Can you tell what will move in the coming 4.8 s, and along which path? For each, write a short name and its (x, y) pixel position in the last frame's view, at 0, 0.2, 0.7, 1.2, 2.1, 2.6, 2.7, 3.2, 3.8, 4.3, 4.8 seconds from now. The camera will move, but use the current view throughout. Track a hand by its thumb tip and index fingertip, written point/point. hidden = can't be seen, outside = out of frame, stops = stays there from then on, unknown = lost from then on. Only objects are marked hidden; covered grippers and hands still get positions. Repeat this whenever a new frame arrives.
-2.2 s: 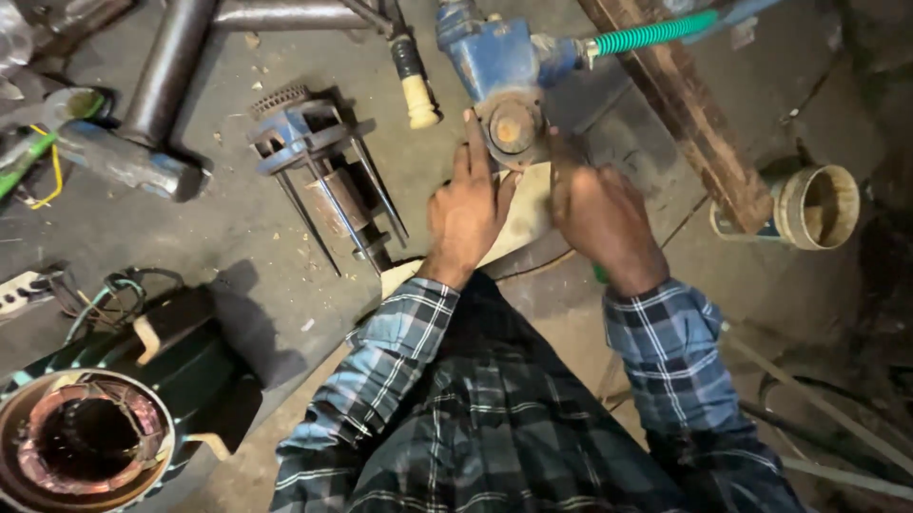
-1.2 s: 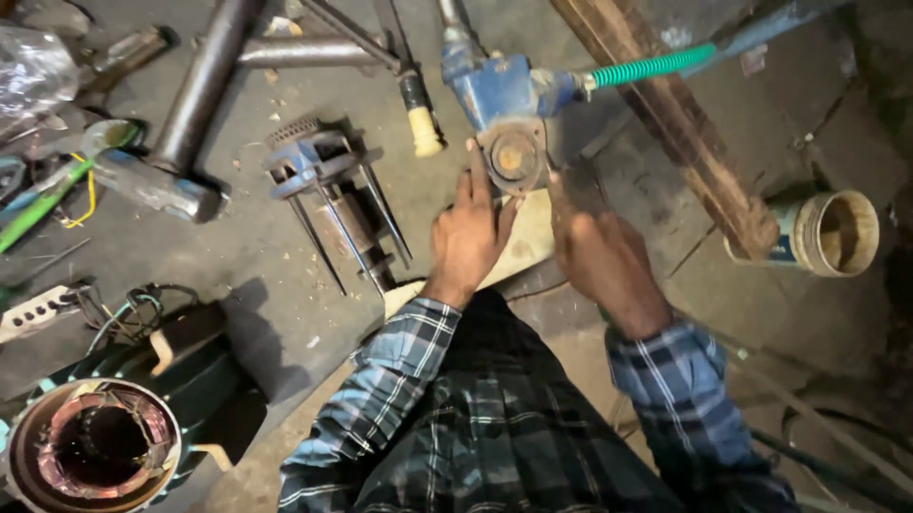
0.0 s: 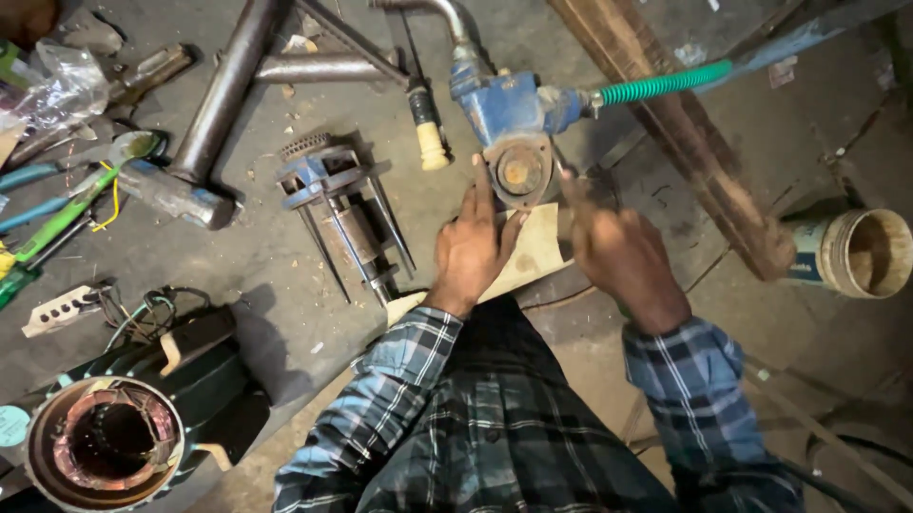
green-handled screwdriver: (595, 221) (591, 214) (568, 201) (556, 188) (597, 178) (585, 177) (587, 174) (581, 175) (584, 157) (569, 149) (567, 143)
beige gasket paper sheet: (519, 259) (519, 258) (490, 266) (480, 270) (483, 294) (483, 293) (483, 292) (485, 277) (488, 263) stops
left hand: (529, 212)/(473, 148) (522, 217)/(466, 155) (493, 226)/(435, 161) (471, 234)/(414, 169) (486, 264)/(414, 200) (481, 252)/(417, 195) (480, 251)/(417, 194) (481, 236)/(424, 182) (487, 220)/(430, 165) stops
right hand: (578, 221)/(564, 169) (573, 219)/(556, 170) (570, 216)/(538, 169) (565, 201)/(513, 166) (623, 200)/(609, 187) (614, 191)/(557, 175) (619, 192)/(552, 170) (605, 206)/(539, 166) (592, 178)/(541, 142) (578, 189)/(531, 135) (585, 151)/(524, 136)

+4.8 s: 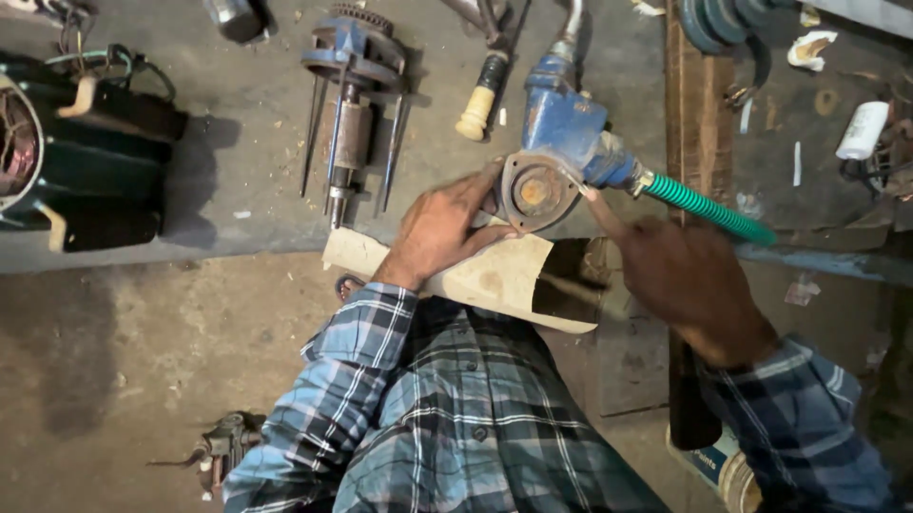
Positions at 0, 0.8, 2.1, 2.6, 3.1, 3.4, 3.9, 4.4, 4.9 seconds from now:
green-handled screwdriver: (623, 224) (613, 212) (592, 231) (596, 229) (653, 237) (701, 171) (631, 111) (602, 94) (586, 97)
left hand: (514, 237)/(499, 156) (514, 234)/(497, 155) (515, 237)/(502, 155) (517, 234)/(503, 154) (519, 234)/(503, 154) (520, 233)/(505, 152) (526, 231)/(506, 150) (530, 232)/(512, 150) (533, 235)/(513, 148)
right hand: (633, 241)/(593, 191) (637, 223)/(588, 184) (591, 253)/(571, 195) (596, 247)/(575, 189) (661, 252)/(616, 209) (679, 180)/(643, 158) (647, 126)/(628, 127) (627, 121)/(616, 112) (613, 108)/(598, 103)

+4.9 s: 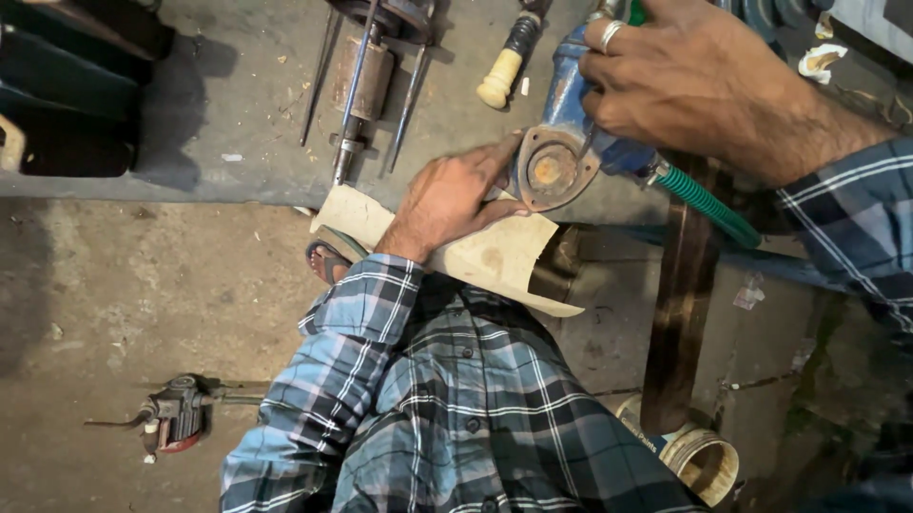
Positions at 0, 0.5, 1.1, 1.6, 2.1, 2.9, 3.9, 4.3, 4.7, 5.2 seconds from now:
green-handled screwdriver: (611, 78) (602, 83) (645, 82) (609, 81) (604, 80) (678, 96) (647, 171) (631, 228) (619, 262) (603, 249)
beige gasket paper sheet: (482, 255) (483, 256) (484, 257) (481, 259) (482, 257) (493, 247) (487, 233) (486, 253) (482, 256) (475, 261)
left hand: (533, 217)/(523, 124) (527, 218)/(517, 130) (539, 214)/(527, 119) (534, 219)/(519, 130) (534, 217)/(520, 126) (508, 189)/(519, 136) (529, 190)/(522, 117) (525, 212)/(515, 131) (519, 216)/(511, 134) (512, 224)/(501, 144)
right hand: (637, 94)/(622, 87) (655, 101)/(626, 94) (615, 138)/(601, 125) (636, 95)/(622, 93) (622, 104)/(611, 103) (616, 156)/(617, 139) (593, 181)/(607, 169) (588, 224)/(618, 231) (570, 241)/(592, 253) (560, 229)/(588, 240)

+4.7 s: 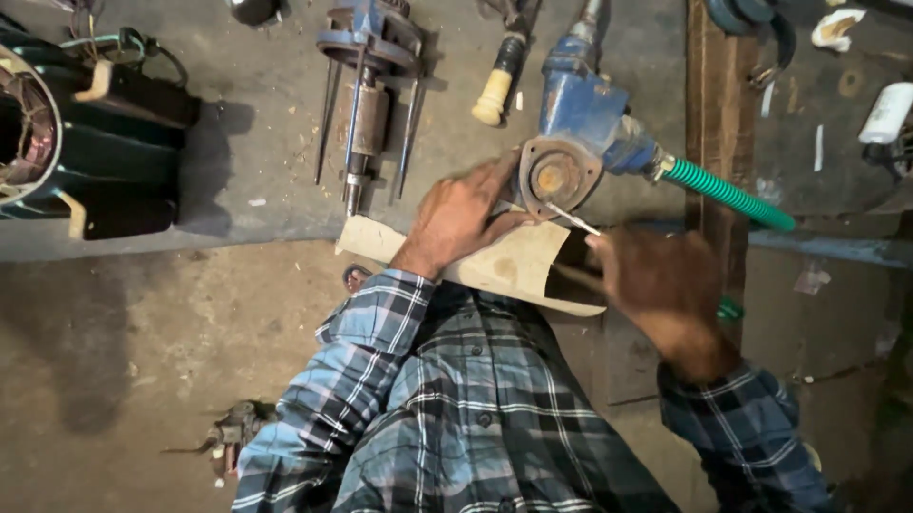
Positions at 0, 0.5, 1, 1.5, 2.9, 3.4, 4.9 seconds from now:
green-handled screwdriver: (639, 256) (617, 244) (617, 292) (653, 284) (654, 258) (681, 262) (634, 276)
beige gasket paper sheet: (498, 264) (492, 269) (488, 284) (485, 286) (493, 279) (494, 275) (501, 270)
left hand: (531, 221)/(513, 142) (525, 229)/(505, 153) (498, 238)/(492, 181) (518, 253)/(499, 175) (528, 239)/(505, 164) (529, 237)/(507, 161) (541, 228)/(519, 151)
right hand: (585, 240)/(610, 250) (571, 229)/(601, 237) (619, 301)/(613, 274) (608, 278)/(620, 259) (614, 242)/(619, 243) (624, 251)/(636, 249) (606, 271)/(594, 236)

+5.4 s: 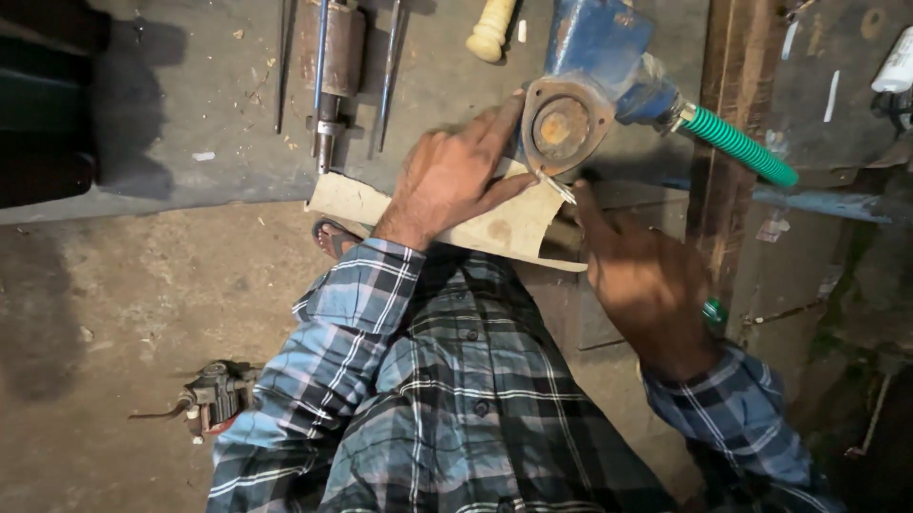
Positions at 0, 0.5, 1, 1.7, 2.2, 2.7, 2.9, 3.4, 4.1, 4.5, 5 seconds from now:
green-handled screwdriver: (626, 241) (627, 248) (620, 236) (620, 236) (618, 236) (620, 261) (661, 234) (644, 229) (649, 224) (637, 237) (620, 242)
right hand: (595, 238)/(582, 189) (594, 233)/(583, 182) (594, 237)/(581, 184) (595, 224)/(584, 175) (591, 244)/(583, 185) (594, 242)/(586, 210) (632, 227)/(628, 205) (613, 212)/(613, 196) (611, 216)/(636, 198) (612, 220)/(615, 202) (578, 233)/(584, 198)

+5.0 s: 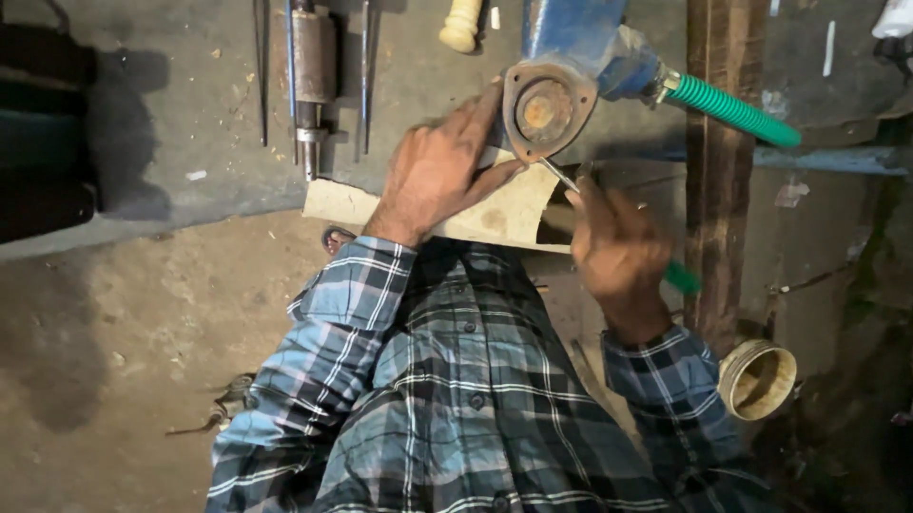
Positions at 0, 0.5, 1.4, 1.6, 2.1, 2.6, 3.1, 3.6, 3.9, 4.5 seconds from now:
green-handled screwdriver: (618, 222) (626, 234) (652, 221) (652, 227) (722, 25) outside stops
beige gasket paper sheet: (484, 215) (484, 217) (473, 303) (481, 301) (534, 249) (498, 225) (522, 225) (518, 215) (517, 218) (499, 195)
motor rotor with blue end bracket and long bolts: (308, 41) (308, 41) (308, 41) (308, 41) (308, 41) (308, 41) (308, 41) (287, 29) (223, 29) (239, 26)
left hand: (527, 165)/(494, 74) (520, 166)/(492, 83) (478, 276)/(453, 204) (482, 266)/(483, 192) (523, 203)/(518, 130) (473, 152)/(472, 92) (455, 164)/(425, 99) outside outside (288, 83)/(231, 8)
right hand: (574, 217)/(577, 182) (606, 216)/(599, 201) (639, 224)/(639, 212) (638, 218)/(637, 193) (712, 17)/outside (580, 286)/(602, 165) (551, 249)/(566, 190) (565, 249)/(579, 189) (567, 259)/(583, 201) (550, 215)/(571, 158)

